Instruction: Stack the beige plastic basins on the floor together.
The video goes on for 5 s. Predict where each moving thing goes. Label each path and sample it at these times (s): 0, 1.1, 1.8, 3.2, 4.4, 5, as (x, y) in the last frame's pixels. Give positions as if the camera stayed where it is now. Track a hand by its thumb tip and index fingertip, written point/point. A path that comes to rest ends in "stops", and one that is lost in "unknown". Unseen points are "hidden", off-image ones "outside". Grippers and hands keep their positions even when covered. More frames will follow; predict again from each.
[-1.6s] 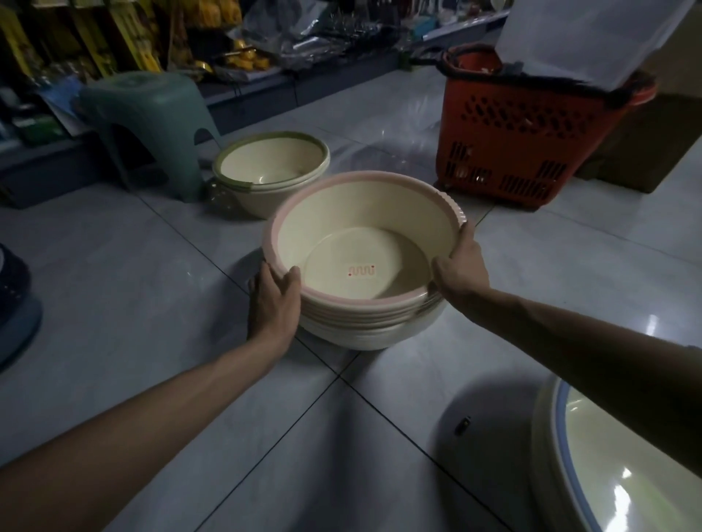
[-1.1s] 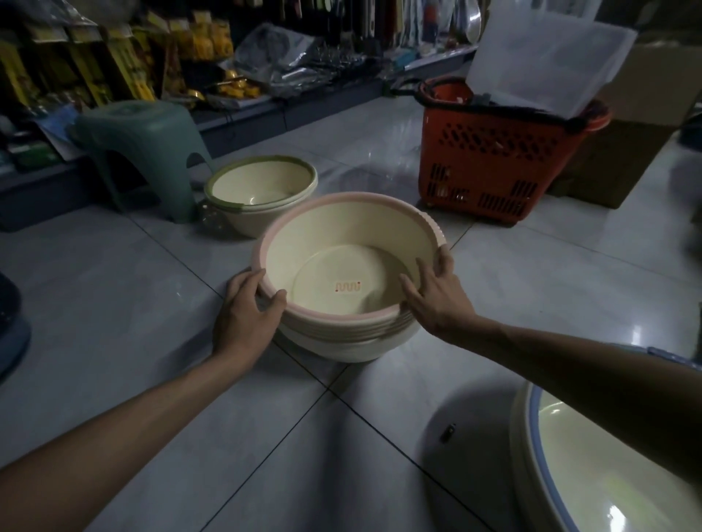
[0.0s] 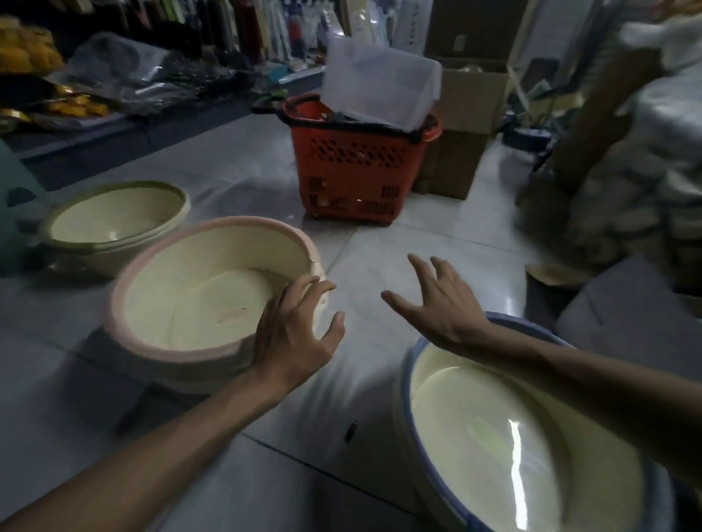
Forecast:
blue-rimmed beige basin stack: (524, 439) (475, 384) (429, 355) (475, 247) (213, 253) (223, 277)
left hand: (340, 315)/(332, 290) (386, 331)/(380, 307) (351, 343)/(348, 360) (363, 208)/(366, 211) (89, 243)/(92, 255) (98, 276)/(102, 270)
right hand: (387, 291)/(413, 252) (483, 433)/(473, 378) (508, 385)/(527, 387) (600, 204)/(578, 216) (298, 214)/(302, 219) (299, 257)/(308, 260)

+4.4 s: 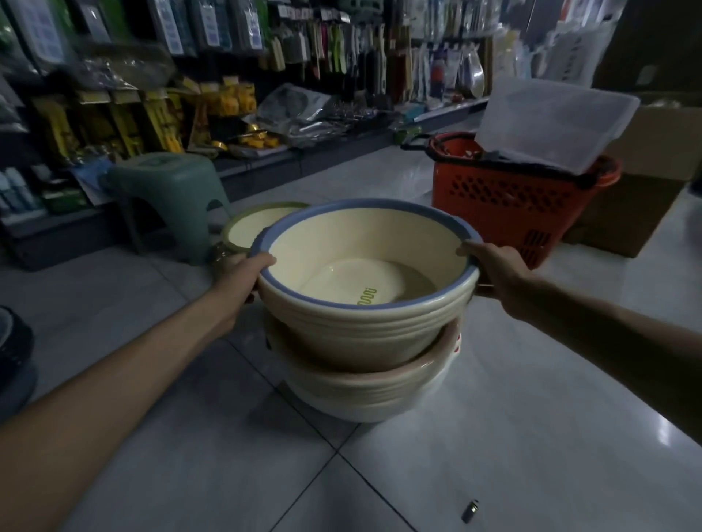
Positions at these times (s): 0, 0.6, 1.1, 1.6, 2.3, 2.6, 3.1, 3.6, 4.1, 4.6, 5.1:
blue-rimmed beige basin stack: (367, 280) (365, 303) stops
green-rimmed beige basins: (254, 227) (254, 227) (254, 227) (254, 227) (254, 227) (254, 227) (254, 227) (254, 227) (259, 222) (274, 230) (263, 226)
left hand: (277, 255)/(273, 265) (273, 283)/(274, 278) (297, 296)/(285, 269) (274, 290)/(275, 300) (298, 274)/(282, 253) (302, 286)/(287, 267) (336, 264)/(320, 227) (289, 218)/(278, 185) (259, 239)/(251, 238) (245, 239)/(245, 254) (233, 236)/(227, 237)
right hand: (457, 254)/(461, 260) (444, 298)/(452, 302) (426, 291)/(432, 261) (442, 290)/(446, 286) (423, 278)/(440, 249) (418, 304)/(425, 272) (400, 264)/(418, 234) (340, 208)/(352, 178) (268, 206)/(277, 189) (276, 227)/(287, 226) (279, 214)/(290, 205)

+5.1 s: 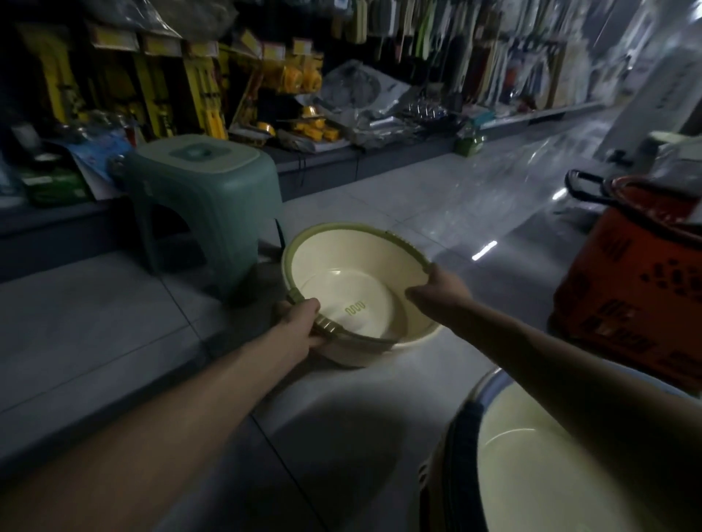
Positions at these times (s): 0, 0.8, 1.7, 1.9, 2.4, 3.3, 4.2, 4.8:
pink-rimmed beige basin stack: outside outside outside outside outside outside outside (556, 423)
white basins with red handles: outside outside outside outside outside outside outside (523, 435)
blue-rimmed beige basin stack: (554, 466) (554, 466) (554, 466) (554, 466) (554, 466) (554, 466) (588, 522) (562, 403)
green-rimmed beige basins: (362, 292) outside (638, 423) (629, 438) (600, 507) outside (596, 382) (560, 299)
left hand: (321, 308)/(305, 302) outside/(680, 39) (575, 342)/(565, 356) (564, 356)/(534, 353) (508, 435)/(467, 423) outside (519, 410)/(481, 398) (487, 304)/(462, 312)
right hand: (407, 290)/(418, 272) outside outside outside outside outside outside (674, 344)/(662, 370)

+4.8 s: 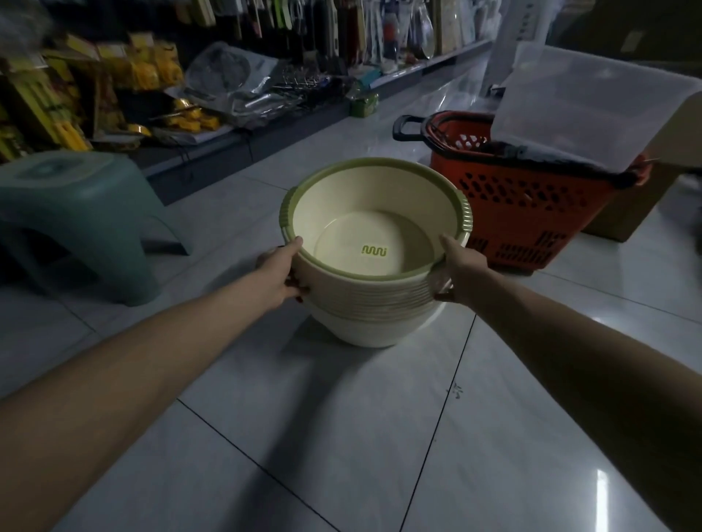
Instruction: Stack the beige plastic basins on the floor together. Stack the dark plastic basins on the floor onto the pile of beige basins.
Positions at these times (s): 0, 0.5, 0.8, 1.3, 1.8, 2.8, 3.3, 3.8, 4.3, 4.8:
blue-rimmed beige basin stack: (373, 298) (358, 295) (359, 287) stops
green-rimmed beige basins: (375, 224) (360, 221) (352, 219) stops
dark panda basin stack: hidden hidden hidden outside outside outside outside outside outside (201, 98)
left hand: (306, 240)/(301, 252) (302, 246)/(299, 257) (265, 224)/(278, 237) outside outside outside outside outside outside (47, 68)/(76, 90)
right hand: (435, 235)/(442, 256) (390, 248)/(400, 268) (317, 250)/(326, 259) (31, 165)/(54, 195) outside outside outside outside (53, 185)/(64, 180) (319, 88)/(326, 91)

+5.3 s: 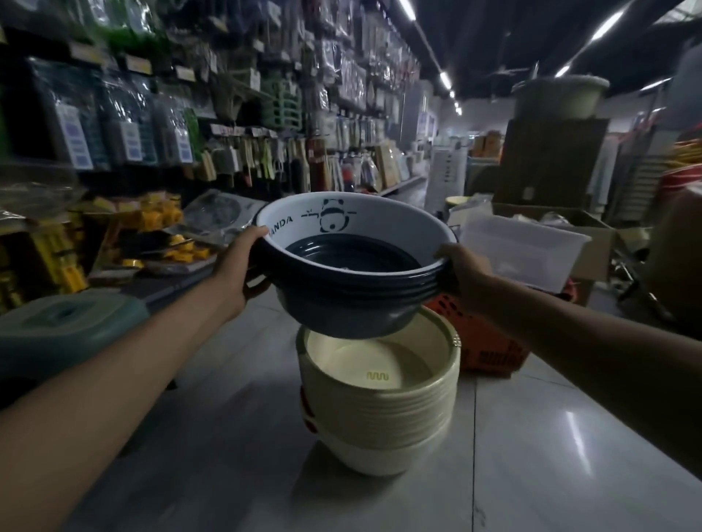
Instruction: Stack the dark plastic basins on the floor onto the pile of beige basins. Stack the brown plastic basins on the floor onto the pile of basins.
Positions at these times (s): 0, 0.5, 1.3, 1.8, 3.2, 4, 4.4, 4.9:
dark panda basin stack: (354, 261) (390, 319) (385, 339) (385, 339) hidden hidden hidden hidden
left hand: (270, 228)/(272, 238) (320, 284)/(320, 296) (315, 317)/(318, 324) (327, 336)/(309, 317) outside unknown
right hand: (433, 257)/(434, 260) (452, 311)/(457, 315) (436, 327)/(451, 331) (437, 339)/(452, 317) outside unknown

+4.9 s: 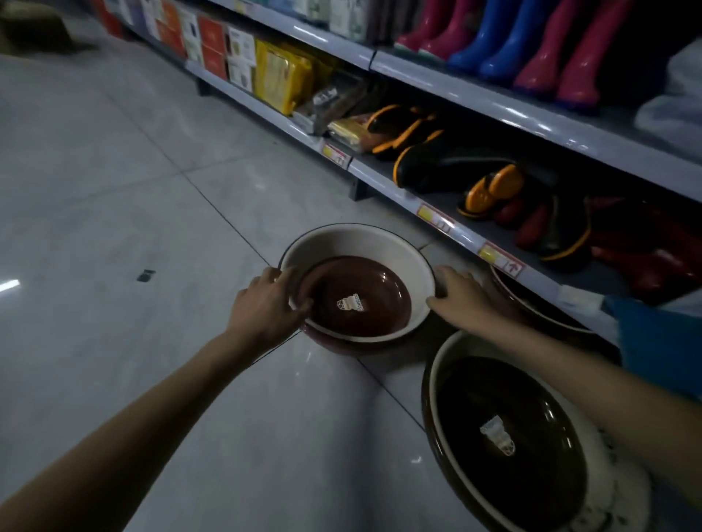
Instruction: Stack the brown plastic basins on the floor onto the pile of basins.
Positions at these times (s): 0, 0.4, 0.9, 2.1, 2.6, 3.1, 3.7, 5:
reddish-brown basin with white band: (355, 289) (356, 284) (357, 285) (515, 322) (578, 402) (532, 429) (531, 431) (189, 170)
dark brown basin with white band: (521, 439) (521, 439) (521, 439) (521, 439) (521, 439) (521, 439) (484, 515) (230, 307)
left hand: (313, 301)/(298, 269) (308, 300)/(287, 284) (286, 298)/(294, 307) (408, 271)/(407, 257) (476, 344)/(475, 315) (445, 350)/(446, 336) (444, 366)/(435, 359) outside/(0, 183)
right hand: (428, 302)/(432, 274) (420, 291)/(436, 282) (427, 294)/(433, 286) (626, 365)/(617, 354) (696, 481)/outside (631, 502)/(641, 503) (619, 491)/(643, 475) (337, 158)/(335, 133)

